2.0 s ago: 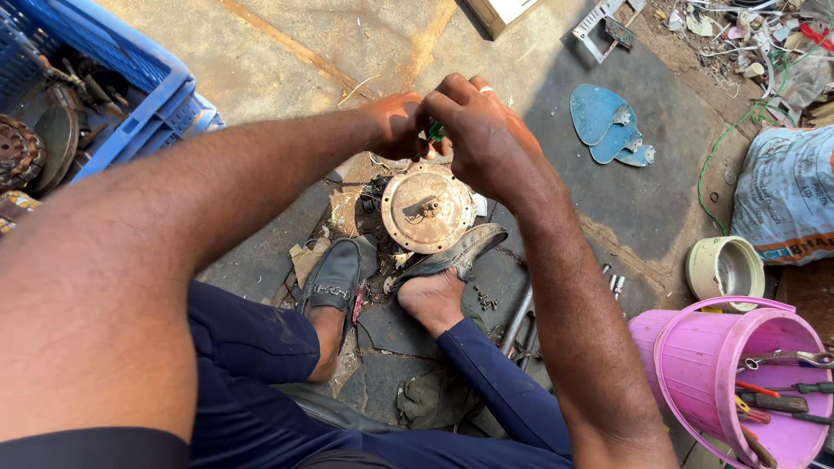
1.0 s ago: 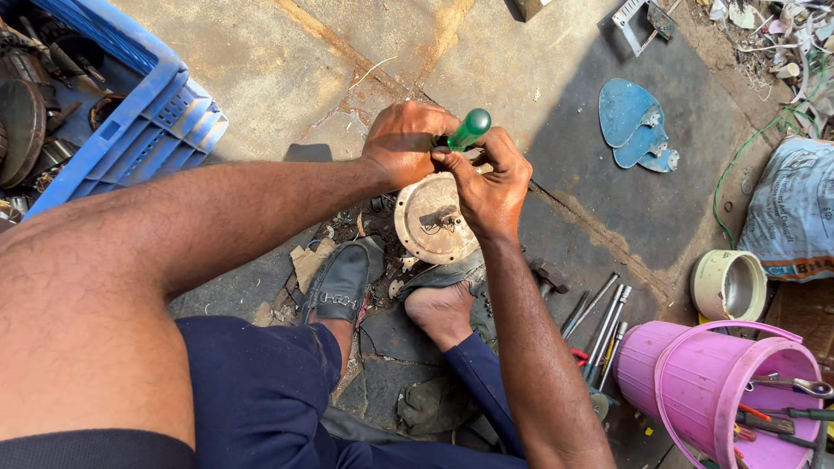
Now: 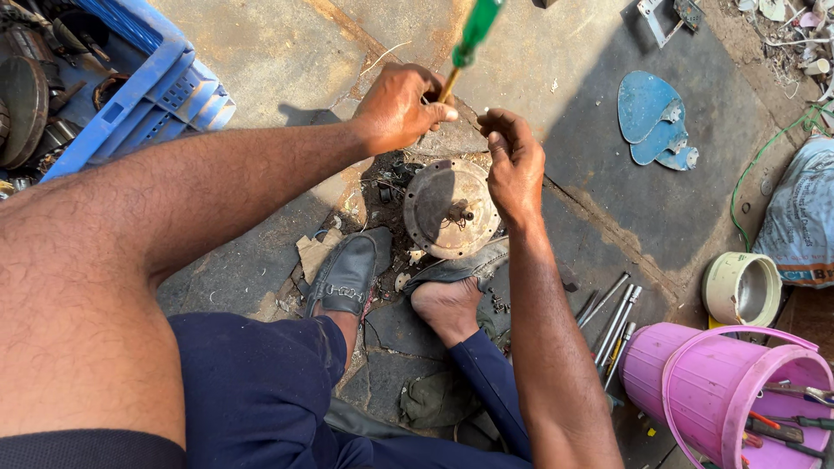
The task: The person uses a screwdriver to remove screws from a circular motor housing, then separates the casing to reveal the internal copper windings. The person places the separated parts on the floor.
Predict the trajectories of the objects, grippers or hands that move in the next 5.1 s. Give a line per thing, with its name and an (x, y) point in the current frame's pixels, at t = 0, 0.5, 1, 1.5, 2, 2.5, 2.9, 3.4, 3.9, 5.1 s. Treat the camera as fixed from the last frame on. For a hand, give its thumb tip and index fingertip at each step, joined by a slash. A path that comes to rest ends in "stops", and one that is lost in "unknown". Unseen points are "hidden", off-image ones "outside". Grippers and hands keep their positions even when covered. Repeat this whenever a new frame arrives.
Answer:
green-handled screwdriver: (450, 85) (291, 135) (282, 145) (308, 142) stops
small metal bolt: (483, 115) hidden hidden hidden hidden hidden (526, 327) (588, 385) (590, 379) hidden
left hand: (449, 114)/(443, 110) (281, 157)/(272, 150) (287, 157)/(274, 131) (366, 130)/(373, 130) (364, 134)/(363, 134) (358, 129)/(380, 126) (513, 297)/(524, 289) (572, 384)/(593, 367) (584, 381)/(587, 331) (608, 269)/(571, 257)
right hand: (487, 134)/(487, 112) (411, 138)/(406, 124) (382, 141)/(384, 124) (439, 117)/(439, 109) (479, 184)/(485, 176) (514, 234)/(516, 227) (530, 337)/(540, 325) (586, 401)/(608, 378) (597, 388)/(610, 387) (533, 319)/(536, 315)

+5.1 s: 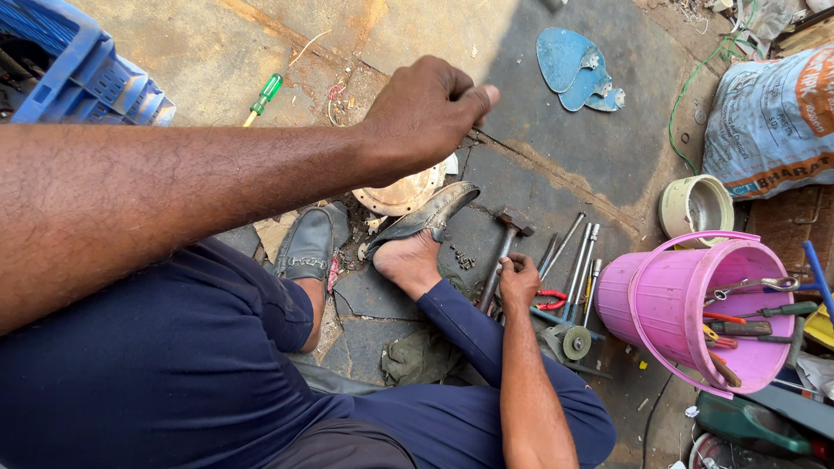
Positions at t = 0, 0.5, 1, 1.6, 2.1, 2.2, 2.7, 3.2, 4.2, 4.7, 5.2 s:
green-handled screwdriver: (253, 115) (253, 115) (253, 115) (253, 115) (253, 115) (253, 115) (251, 106) (249, 98) (332, 75) (522, 108) (468, 216)
circular motor housing: (399, 182) (399, 182) (395, 169) (399, 163) (392, 162) (392, 166) (398, 161) (398, 161) (398, 161) (398, 161) (400, 179)
small metal shaft bracket: (389, 167) (389, 167) hidden hidden (401, 159) (402, 161) (404, 158) (404, 158) (404, 158) (404, 158) hidden
left hand: (487, 106)/(464, 116) (435, 51)/outside (416, 23)/outside (390, 6)/(394, 1) (349, 74)/(353, 70) (352, 79)/(356, 75) (312, 91)/(319, 82) (260, 124)/(256, 105) (323, 88)/(311, 79) (524, 124)/(526, 106) (379, 183)/(412, 142)
right hand: (505, 257)/(508, 254) (414, 191)/(422, 171) (394, 171)/(403, 159) (399, 183)/(409, 149) (416, 167)/(399, 144) (416, 168)/(409, 136) (420, 191)/(437, 164) (395, 165)/(421, 151) (420, 164)/(450, 131) (529, 205)/(545, 197) (466, 256)/(462, 249)

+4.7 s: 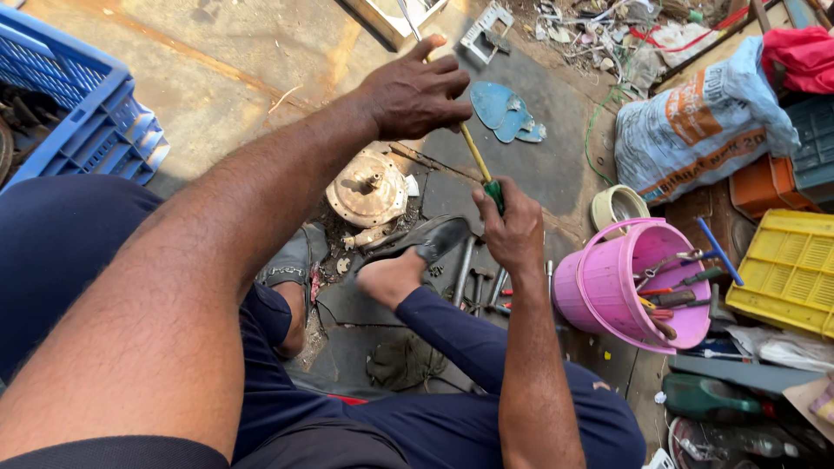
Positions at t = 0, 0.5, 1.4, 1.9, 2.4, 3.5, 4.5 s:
green-handled screwdriver: (459, 120) (438, 218) (434, 210) (437, 222) (417, 221) (432, 221) (425, 214)
circular motor housing: (366, 188) (370, 202) (344, 168) (355, 164) (354, 164) (363, 166) (370, 168)
small metal shaft bracket: (369, 181) hidden hidden (360, 156) (359, 158) (359, 161) (368, 162)
left hand: (462, 133)/(462, 119) (350, 203)/(377, 166) (353, 152)/(348, 146) (362, 169)/(361, 148) (353, 168)/(366, 149) (374, 163)/(371, 155) (334, 125)/(321, 115)
right hand: (475, 199)/(489, 193) (433, 262)/(430, 258) (423, 264)/(423, 259) (427, 271)/(428, 265) (414, 276)/(416, 265) (419, 278)/(426, 265) (419, 279)/(424, 267)

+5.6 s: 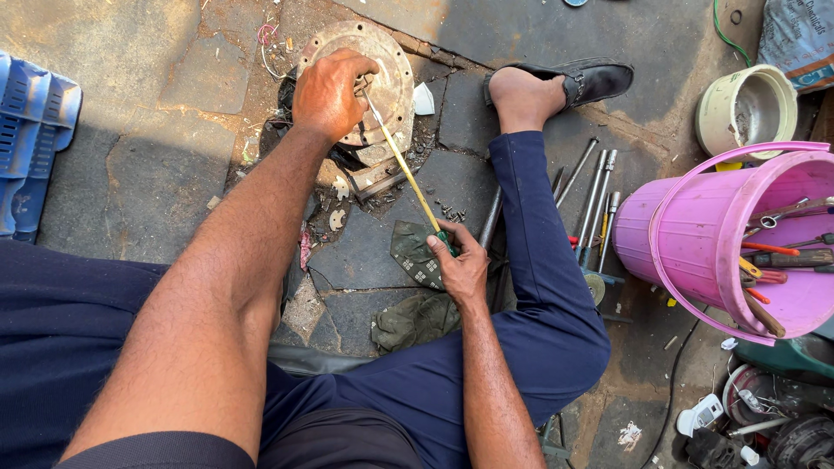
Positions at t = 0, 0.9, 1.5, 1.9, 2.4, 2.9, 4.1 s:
left hand: (359, 103)/(373, 75) (351, 100)/(374, 72) (344, 98)/(373, 67) (340, 100)/(363, 38) (338, 107)/(362, 54) (340, 112)/(362, 55) (343, 111)/(364, 62)
right hand: (428, 238)/(437, 222) (439, 230)/(434, 234) (446, 230)/(449, 221) (440, 226)/(434, 231) (435, 224)/(432, 227) (424, 208)/(424, 211) (421, 187)/(433, 191)

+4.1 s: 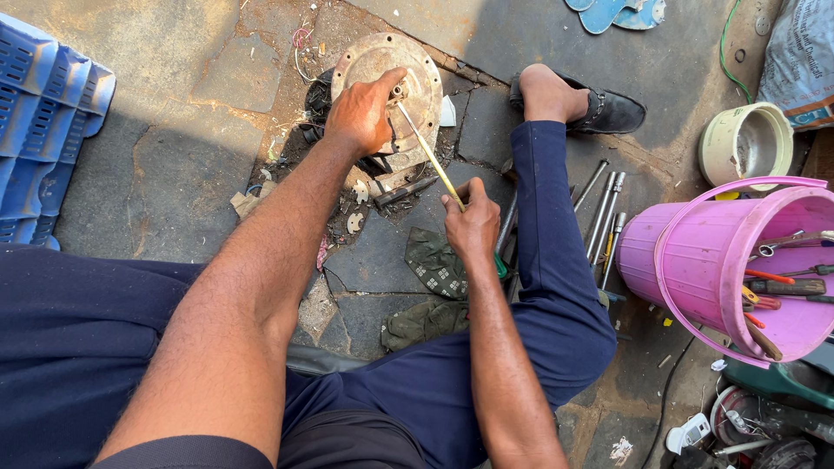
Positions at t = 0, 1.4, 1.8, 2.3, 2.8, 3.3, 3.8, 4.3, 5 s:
green-handled screwdriver: (451, 190) (448, 188) (447, 187) (451, 188) (448, 212) (461, 208) (460, 208) (460, 207) (444, 257)
small metal shaft bracket: (395, 95) (386, 94) (384, 96) (383, 100) (384, 113) (388, 113) (383, 85) (424, 118) (503, 182)
left hand: (376, 114)/(401, 68) (368, 109)/(365, 71) (373, 115)/(372, 103) (380, 111)/(375, 102) (384, 127)/(381, 108) (394, 123)/(391, 109) (383, 85)/(387, 75) outside (492, 194)/(491, 189)
right hand: (446, 194)/(456, 199) (439, 171)/(439, 172) (433, 173)/(443, 174) (437, 176)/(446, 174) (437, 203)/(445, 201) (444, 201)/(447, 203) (442, 202)/(447, 206) (443, 197)/(446, 201) (447, 232)/(464, 232)

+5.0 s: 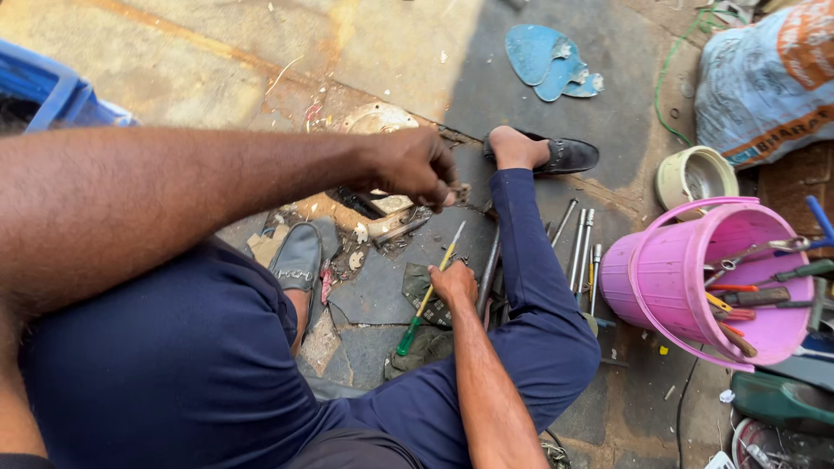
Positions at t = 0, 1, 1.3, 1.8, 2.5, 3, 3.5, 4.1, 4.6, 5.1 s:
left hand: (451, 202)/(451, 201) (488, 242)/(478, 221) (475, 227)/(470, 209) (361, 146)/(362, 139) (354, 145)/(376, 119) (357, 134)/(366, 123) (371, 127)/(369, 121) (358, 129)/(383, 110) (362, 134)/(371, 136) (365, 150)/(361, 136)
right hand: (433, 265)/(449, 265) outside outside (566, 203)/(569, 195) (460, 220)/(465, 209) (454, 231)/(459, 218) (452, 234)/(457, 220) (450, 240)/(454, 226) stops

